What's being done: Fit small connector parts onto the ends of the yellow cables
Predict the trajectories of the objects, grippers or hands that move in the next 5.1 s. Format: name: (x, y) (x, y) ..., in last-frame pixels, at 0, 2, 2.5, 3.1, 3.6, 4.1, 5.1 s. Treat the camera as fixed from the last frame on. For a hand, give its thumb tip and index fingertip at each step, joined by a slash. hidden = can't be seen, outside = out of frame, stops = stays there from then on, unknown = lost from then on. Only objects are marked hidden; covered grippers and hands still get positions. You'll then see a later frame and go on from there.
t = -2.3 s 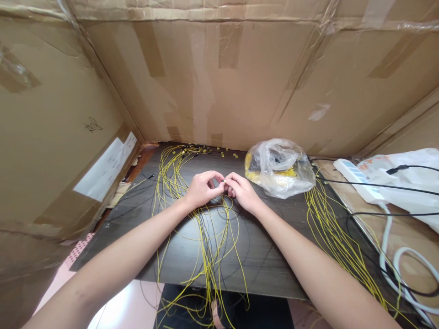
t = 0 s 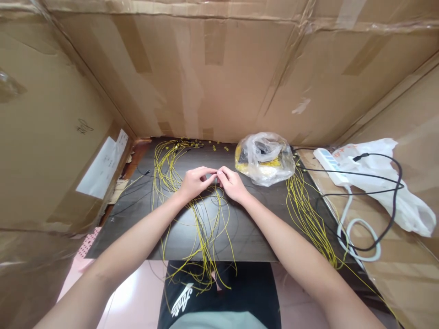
thin yellow and black cable: (225, 224) outside (318, 188) (307, 216) hidden hidden hidden
left hand: (215, 175)/(217, 173) (198, 141)/(207, 155) outside (258, 226)/(256, 225) (203, 165)/(202, 173) (200, 164)/(199, 173) (192, 158)/(195, 153)

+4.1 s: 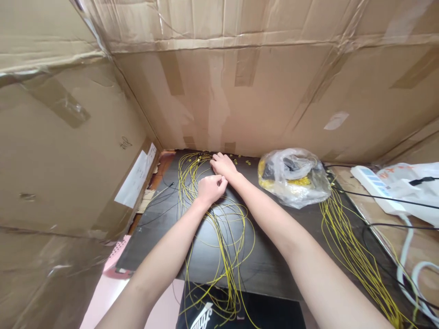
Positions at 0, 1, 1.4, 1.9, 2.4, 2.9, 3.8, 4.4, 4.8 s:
thin yellow and black cable: hidden (258, 166) (232, 200) (246, 157) (307, 188) (245, 199) (249, 218) stops
left hand: (223, 178)/(221, 187) (216, 171)/(218, 167) (219, 174)/(219, 165) (216, 173)/(218, 165) (215, 169)/(219, 170) (216, 170)/(221, 175) (233, 184)/(230, 180) (228, 178)/(231, 176) (226, 178)/(227, 174)
right hand: (214, 165)/(213, 166) (379, 85)/(388, 99) (218, 178)/(230, 182) (294, 117)/(292, 143) (377, 184)/(398, 218) (258, 183)/(275, 190) (232, 174)/(227, 170) (227, 179)/(228, 171) (241, 161)/(238, 163)

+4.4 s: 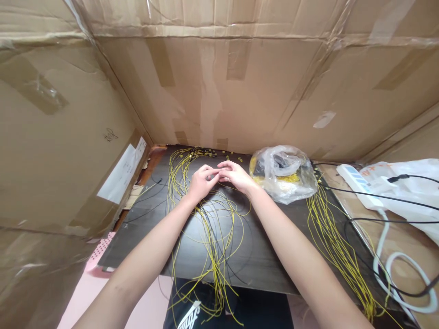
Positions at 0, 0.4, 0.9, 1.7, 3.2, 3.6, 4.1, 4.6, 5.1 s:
thin yellow and black cable: (240, 214) (241, 212) (240, 220) (242, 230) stops
small yellow connector: hidden hidden (227, 161) (231, 180) stops
left hand: (218, 174)/(222, 172) (216, 174)/(218, 170) (219, 177)/(221, 175) (230, 183)/(231, 180) stops
right hand: (218, 175)/(218, 168) (232, 158)/(229, 160) (229, 165)/(226, 165) (231, 182)/(231, 180) stops

